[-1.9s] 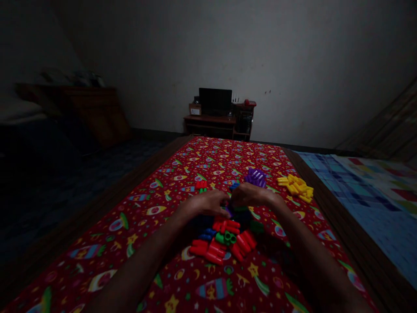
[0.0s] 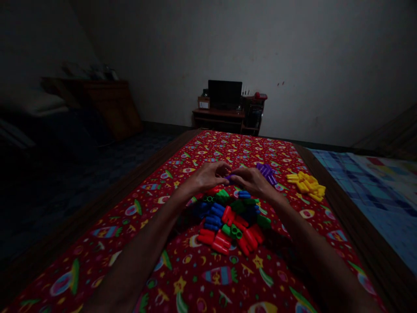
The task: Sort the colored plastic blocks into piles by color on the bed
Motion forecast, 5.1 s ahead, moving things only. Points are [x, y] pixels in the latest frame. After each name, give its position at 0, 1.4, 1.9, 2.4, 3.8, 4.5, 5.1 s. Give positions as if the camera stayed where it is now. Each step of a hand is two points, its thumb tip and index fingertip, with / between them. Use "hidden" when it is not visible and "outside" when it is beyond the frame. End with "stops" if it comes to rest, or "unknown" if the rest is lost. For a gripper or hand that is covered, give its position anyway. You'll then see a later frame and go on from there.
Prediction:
purple plastic block: hidden [241, 178] [272, 168] hidden hidden hidden hidden
red plastic block: [256, 234] [256, 234] [256, 234] hidden hidden [248, 232] [267, 219]
left hand: [228, 181]/[230, 172] [244, 181]/[240, 176] [248, 193]/[252, 188] [271, 243]/[272, 236] [248, 234]/[253, 228] [206, 198]/[210, 190] [216, 222]/[228, 212]
right hand: [234, 175]/[229, 177] [273, 173]/[268, 179] [270, 171]/[269, 168] [271, 182]/[272, 172] [236, 187]/[231, 183] [240, 237]/[240, 216] [260, 220]/[261, 202]

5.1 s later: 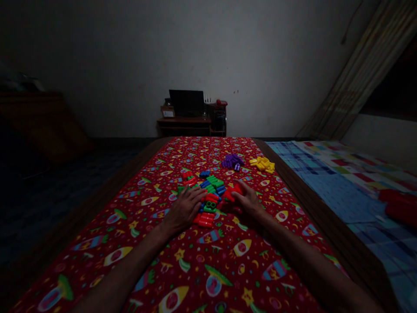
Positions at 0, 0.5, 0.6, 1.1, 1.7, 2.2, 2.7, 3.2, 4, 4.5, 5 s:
red plastic block: [236, 190] [262, 182] [266, 181] [271, 181] hidden hidden hidden hidden hidden hidden hidden
red plastic block: [227, 199] [227, 199] [227, 199] [228, 209] hidden hidden hidden hidden hidden hidden hidden
left hand: [199, 204]/[207, 194] [198, 203]/[206, 194] [198, 204]/[206, 194] [198, 203]/[206, 195] [198, 203]/[206, 195] [197, 203]/[203, 199] [196, 202]/[202, 199] [195, 203]/[202, 199] [197, 208]/[205, 205] [196, 205]/[202, 200] [184, 198]/[193, 190]
right hand: [232, 194]/[231, 182] [258, 178]/[254, 173] [266, 177]/[264, 172] [224, 218]/[220, 207] [263, 181]/[260, 175] [210, 201]/[203, 196] [256, 173]/[255, 175] [249, 169]/[246, 174] [253, 177]/[251, 175] [209, 214]/[211, 213] [217, 200]/[215, 201]

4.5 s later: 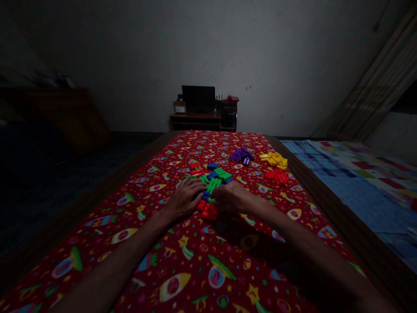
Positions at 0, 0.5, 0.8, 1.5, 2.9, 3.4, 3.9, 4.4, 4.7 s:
red plastic block: [197, 172] [197, 172] [197, 172] [226, 176] hidden hidden hidden hidden hidden
red plastic block: [195, 166] [195, 166] [195, 166] [195, 166] [195, 167] [194, 167] [196, 168] [221, 170] [230, 166]
left hand: [202, 195]/[209, 190] [191, 187]/[200, 179] [186, 175]/[191, 168] [228, 173]/[225, 171] [203, 166]/[206, 165] [192, 163]/[193, 161] [198, 165]/[194, 160] [220, 168]/[219, 158] [223, 171]/[222, 162]
right hand: [215, 204]/[217, 204] [224, 191]/[222, 192] [264, 168]/[261, 169] [226, 177]/[223, 174] [264, 161]/[258, 158] [263, 163]/[265, 172] [258, 154]/[259, 162] [223, 179]/[219, 165] [232, 167]/[229, 166]

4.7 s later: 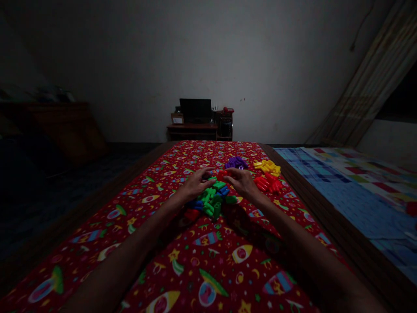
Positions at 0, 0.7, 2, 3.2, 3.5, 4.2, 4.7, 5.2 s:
red plastic block: [190, 216] [190, 216] [190, 216] [278, 184] hidden hidden hidden hidden
left hand: [215, 180]/[215, 171] [207, 181]/[210, 177] [194, 190]/[193, 182] [216, 236]/[230, 226] [217, 239]/[230, 232] [231, 226]/[233, 223] [194, 197]/[194, 187] [166, 189]/[169, 186]
right hand: [224, 176]/[222, 175] [260, 169]/[261, 174] [201, 212]/[200, 210] [282, 183]/[279, 184] [282, 177]/[279, 177] [221, 178]/[216, 175] [202, 195]/[198, 190] [229, 180]/[229, 180]

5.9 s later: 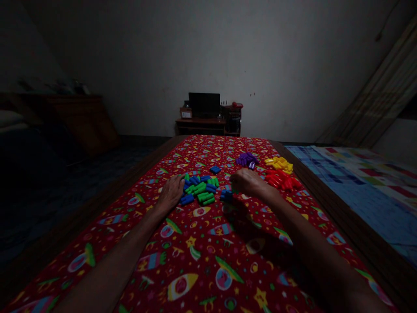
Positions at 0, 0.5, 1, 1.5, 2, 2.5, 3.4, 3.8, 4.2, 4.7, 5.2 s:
green plastic block: [237, 191] [246, 179] [252, 182] hidden hidden hidden hidden hidden hidden hidden hidden
green plastic block: [206, 198] [206, 198] [207, 199] [228, 183] [246, 169] hidden hidden hidden hidden hidden hidden
green plastic block: hidden hidden hidden hidden hidden hidden [202, 186] [210, 192] [240, 170] hidden hidden
green plastic block: hidden hidden hidden hidden hidden hidden hidden hidden [205, 188] [211, 186] [241, 175]
left hand: [183, 181]/[186, 177] [202, 190]/[202, 187] [209, 190]/[207, 188] [207, 195]/[208, 192] [210, 201]/[209, 196] [213, 192]/[209, 185] [200, 191]/[199, 192] [209, 190]/[210, 189] [209, 193]/[210, 185] [211, 191]/[211, 182] [202, 187]/[206, 186]
right hand: [236, 184]/[234, 187] [248, 171]/[244, 175] [221, 184]/[216, 185] [227, 178]/[226, 177] [245, 169]/[245, 170] [239, 168]/[241, 176] [235, 178]/[229, 176] [216, 191]/[213, 191] [242, 168]/[242, 173] [226, 175]/[225, 179] [248, 181]/[242, 181]

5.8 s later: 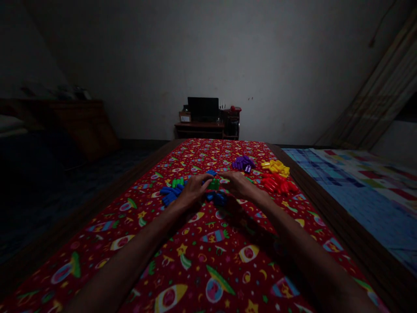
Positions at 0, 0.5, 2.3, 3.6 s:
green plastic block: [214, 184] [241, 178] hidden hidden
green plastic block: [178, 183] [182, 181] [193, 187] hidden
blue plastic block: [220, 200] [220, 200] [220, 200] [209, 199]
left hand: [212, 181]/[215, 181] [188, 180]/[189, 179] [192, 189]/[199, 182] [185, 176]/[189, 172]
right hand: [223, 185]/[217, 180] [245, 176]/[243, 178] unknown

